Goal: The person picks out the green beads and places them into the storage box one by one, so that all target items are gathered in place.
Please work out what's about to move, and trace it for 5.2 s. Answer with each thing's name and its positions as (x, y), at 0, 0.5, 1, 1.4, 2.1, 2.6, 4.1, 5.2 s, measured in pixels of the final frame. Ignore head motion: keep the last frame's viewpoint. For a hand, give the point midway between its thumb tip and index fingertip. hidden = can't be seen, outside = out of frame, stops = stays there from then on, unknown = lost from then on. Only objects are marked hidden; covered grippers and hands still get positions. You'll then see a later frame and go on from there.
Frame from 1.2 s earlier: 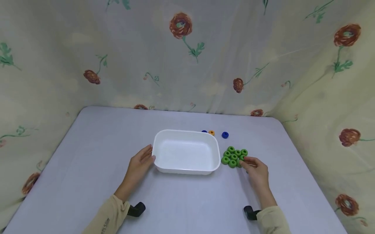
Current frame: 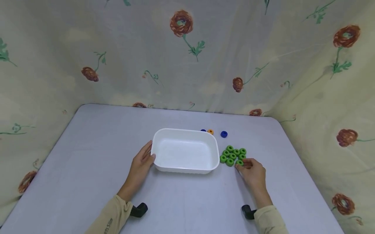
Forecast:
green ring bead: (240, 163) (240, 157) (221, 147) (203, 148) (195, 152) (194, 155) stops
right hand: (241, 160) (240, 155) (222, 146) (206, 146) (198, 151) (198, 154) (211, 141) (238, 152)

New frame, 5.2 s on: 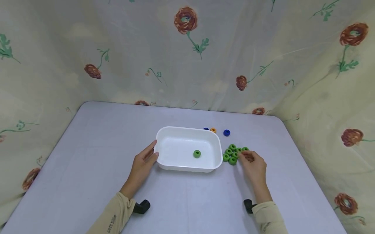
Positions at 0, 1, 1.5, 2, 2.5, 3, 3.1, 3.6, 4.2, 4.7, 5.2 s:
green ring bead: (233, 161) (232, 160) (232, 161) (232, 161) (232, 156) (210, 153) (207, 152) (194, 152) (191, 152) stops
right hand: (241, 151) (233, 157) (233, 159) (233, 158) (234, 153) (213, 150) (209, 150) (196, 150) (194, 150) stops

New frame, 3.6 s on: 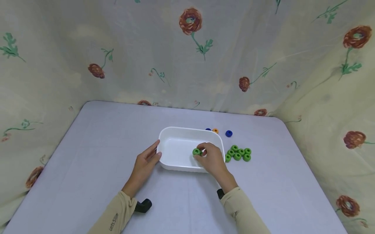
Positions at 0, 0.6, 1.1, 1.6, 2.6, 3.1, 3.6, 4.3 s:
right hand: (199, 150) (196, 150) (196, 151) (196, 152) (208, 143) (237, 146) (246, 150) (249, 155)

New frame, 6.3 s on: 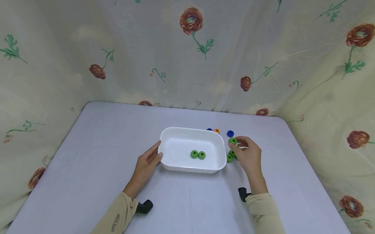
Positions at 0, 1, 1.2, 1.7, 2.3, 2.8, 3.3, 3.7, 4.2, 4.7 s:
green ring bead: (233, 142) (202, 147) (201, 147) (199, 148) stops
right hand: (234, 140) (205, 144) (204, 145) (202, 146) (201, 147) (202, 146) (214, 138) (236, 139) (243, 149) (242, 154)

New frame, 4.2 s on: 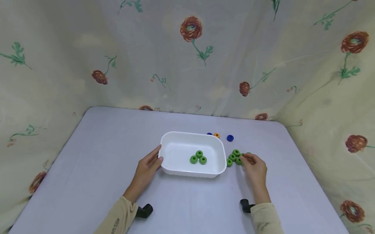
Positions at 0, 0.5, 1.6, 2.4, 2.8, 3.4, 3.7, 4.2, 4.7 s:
green ring bead: (239, 161) (239, 160) (238, 160) (240, 154) (223, 150) (193, 151) (187, 154) stops
right hand: (243, 153) (241, 158) (240, 158) (241, 152) (225, 148) (196, 149) (190, 152) stops

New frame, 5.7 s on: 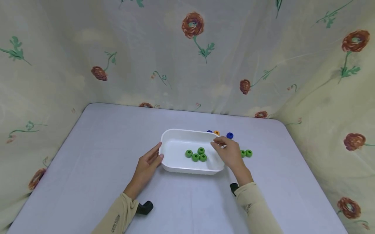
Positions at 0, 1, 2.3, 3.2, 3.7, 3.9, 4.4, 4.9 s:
green ring bead: (248, 153) (248, 153) (249, 153) (244, 146) (225, 140) (214, 142) (199, 146) (195, 147)
right hand: (215, 140) (250, 149) (250, 150) (246, 143) (227, 139) (217, 141) (202, 144) (198, 145)

